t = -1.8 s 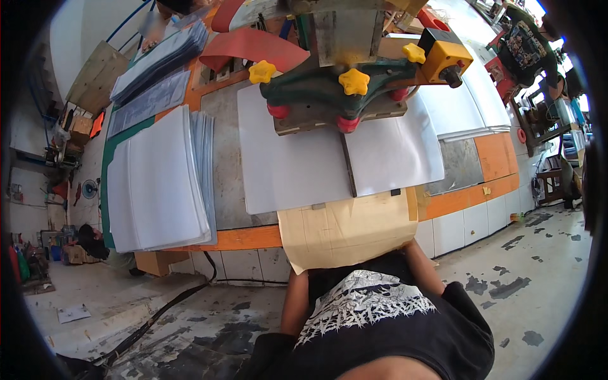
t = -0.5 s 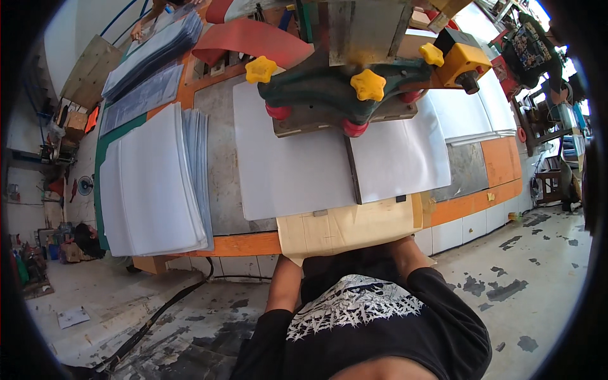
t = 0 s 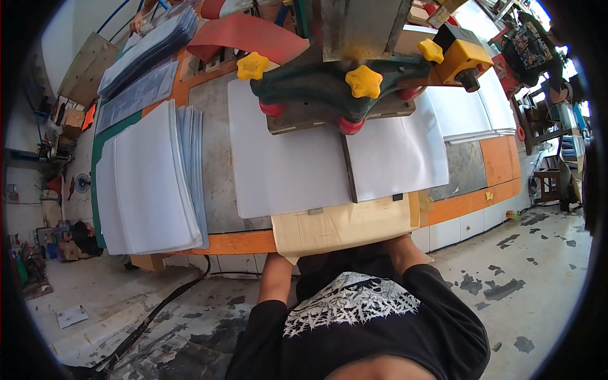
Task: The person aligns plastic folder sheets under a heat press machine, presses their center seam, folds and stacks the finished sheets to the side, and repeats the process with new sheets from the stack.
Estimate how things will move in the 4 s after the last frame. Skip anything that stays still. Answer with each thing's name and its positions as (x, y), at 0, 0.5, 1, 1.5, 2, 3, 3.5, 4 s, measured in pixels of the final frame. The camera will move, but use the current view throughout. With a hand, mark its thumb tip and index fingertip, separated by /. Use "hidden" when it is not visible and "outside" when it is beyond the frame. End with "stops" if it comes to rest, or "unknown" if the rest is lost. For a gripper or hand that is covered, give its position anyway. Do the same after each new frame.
left hand: (282, 221)/(273, 217) (283, 217)/(274, 214) (283, 213)/(274, 210) (284, 209)/(276, 206) (284, 209)/(277, 207) (286, 205)/(279, 204) (287, 205)/(280, 204) (244, 273)/(251, 271)

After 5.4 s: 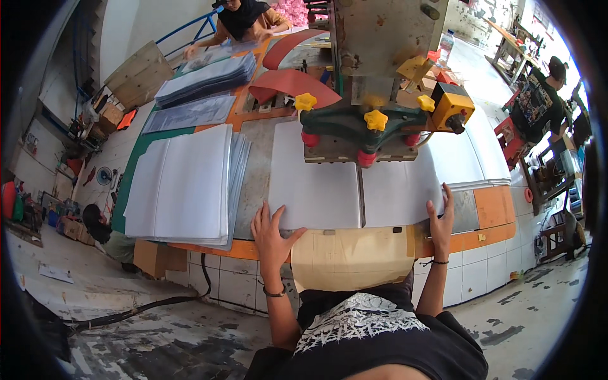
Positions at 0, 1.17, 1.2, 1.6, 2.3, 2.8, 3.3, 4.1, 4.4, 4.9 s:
translucent plastic folder sheet: (359, 182) (429, 172) (432, 171) (464, 157) (473, 145) stops
left hand: (305, 226)/(282, 204) (307, 223)/(290, 203) (307, 223)/(290, 204) (304, 221)/(290, 204) (296, 217)/(287, 207) (296, 216)/(289, 207) (300, 216)/(293, 208) (496, 309)/(464, 326) (509, 293)/(481, 309) (408, 269)/(395, 275)
right hand: (429, 198)/(444, 183) (483, 185)/(483, 180) (488, 184)/(489, 179) (510, 173)/(508, 170) (513, 166)/(513, 169) (501, 166)/(509, 167) (501, 167)/(509, 170) stops

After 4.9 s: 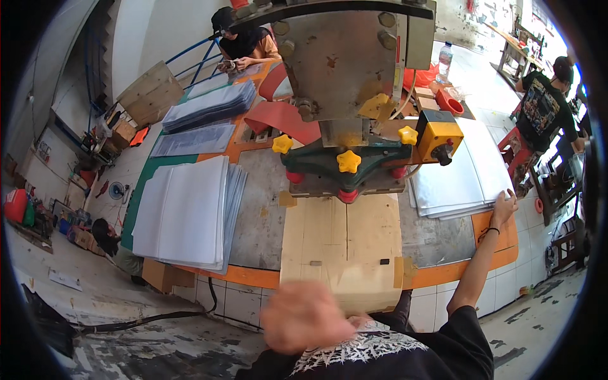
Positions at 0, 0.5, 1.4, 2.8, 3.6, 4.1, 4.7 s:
translucent plastic folder sheet: (168, 210) (166, 212) (196, 228) (257, 249) (255, 263) (253, 261) (295, 254)
left hand: (355, 318)/(332, 326) (220, 241)/(198, 229) (253, 257)/(254, 247) (202, 291)/(198, 289) (197, 292)/(187, 287) (198, 298)/(202, 283) (204, 281)/(202, 269)
right hand: (503, 186)/(508, 183) (503, 184)/(509, 182) (360, 341)/(355, 336) (324, 279)/(322, 274) (345, 286)/(338, 287) (344, 283)/(338, 289) (391, 269)/(384, 267)

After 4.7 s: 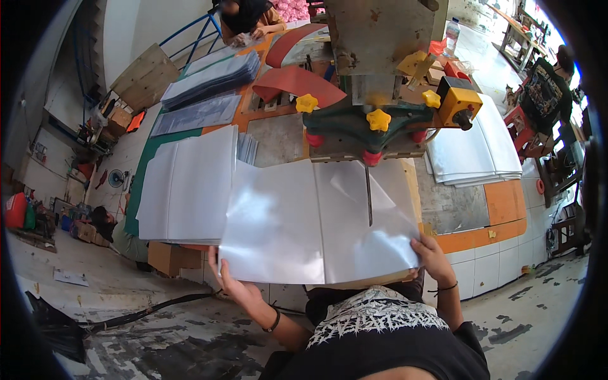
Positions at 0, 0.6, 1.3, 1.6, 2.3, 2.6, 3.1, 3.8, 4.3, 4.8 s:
translucent plastic folder sheet: (319, 220) (376, 191) (369, 185) (370, 185) (368, 183) (367, 184) (365, 185) (366, 182) stops
left hand: (222, 256)/(218, 243) (292, 223)/(286, 212) (289, 213)/(279, 206) (290, 213)/(281, 205) (282, 213)/(281, 205) (281, 218)/(282, 211) (281, 216)/(280, 211) (288, 221)/(287, 218) (285, 217)/(282, 213) (288, 218)/(285, 210)
right hand: (412, 236)/(405, 235) (460, 201)/(463, 187) (446, 197)/(452, 180) (447, 197)/(453, 182) (446, 195)/(445, 188) (447, 195)/(447, 190) (448, 195)/(448, 191) (446, 202)/(448, 199) (447, 202)/(448, 197) (450, 208)/(450, 204)

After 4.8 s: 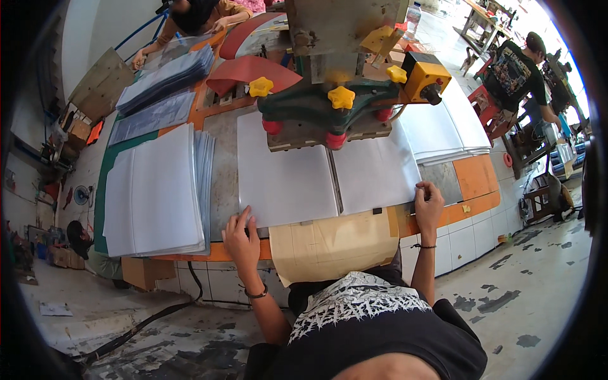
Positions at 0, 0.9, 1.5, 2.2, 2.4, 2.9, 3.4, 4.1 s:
left hand: (253, 214)/(249, 206) (253, 209)/(247, 197) (267, 208)/(259, 194) (321, 216)/(312, 200) stops

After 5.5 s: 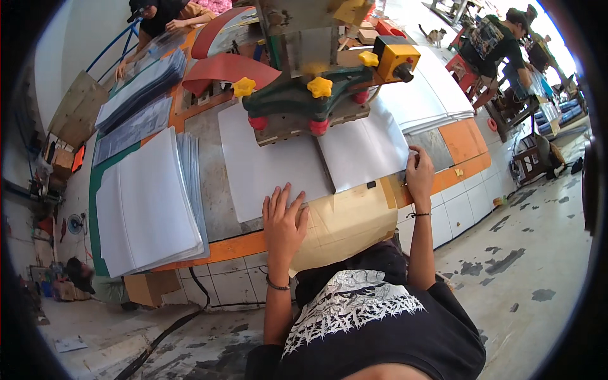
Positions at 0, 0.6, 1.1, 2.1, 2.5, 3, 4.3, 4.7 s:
left hand: (305, 206)/(302, 190) (235, 220)/(225, 215) (231, 223)/(224, 221) (240, 212)/(230, 213) (252, 207)/(231, 205) (250, 207)/(231, 204) (242, 207)/(232, 203) (241, 209)/(233, 203)
right hand: (412, 152)/(411, 146) (410, 154)/(411, 148) (408, 150)/(411, 149) (405, 150)/(413, 145) (406, 148)/(416, 142) (407, 149)/(412, 143) (410, 150)/(410, 141) (397, 151)/(404, 150)

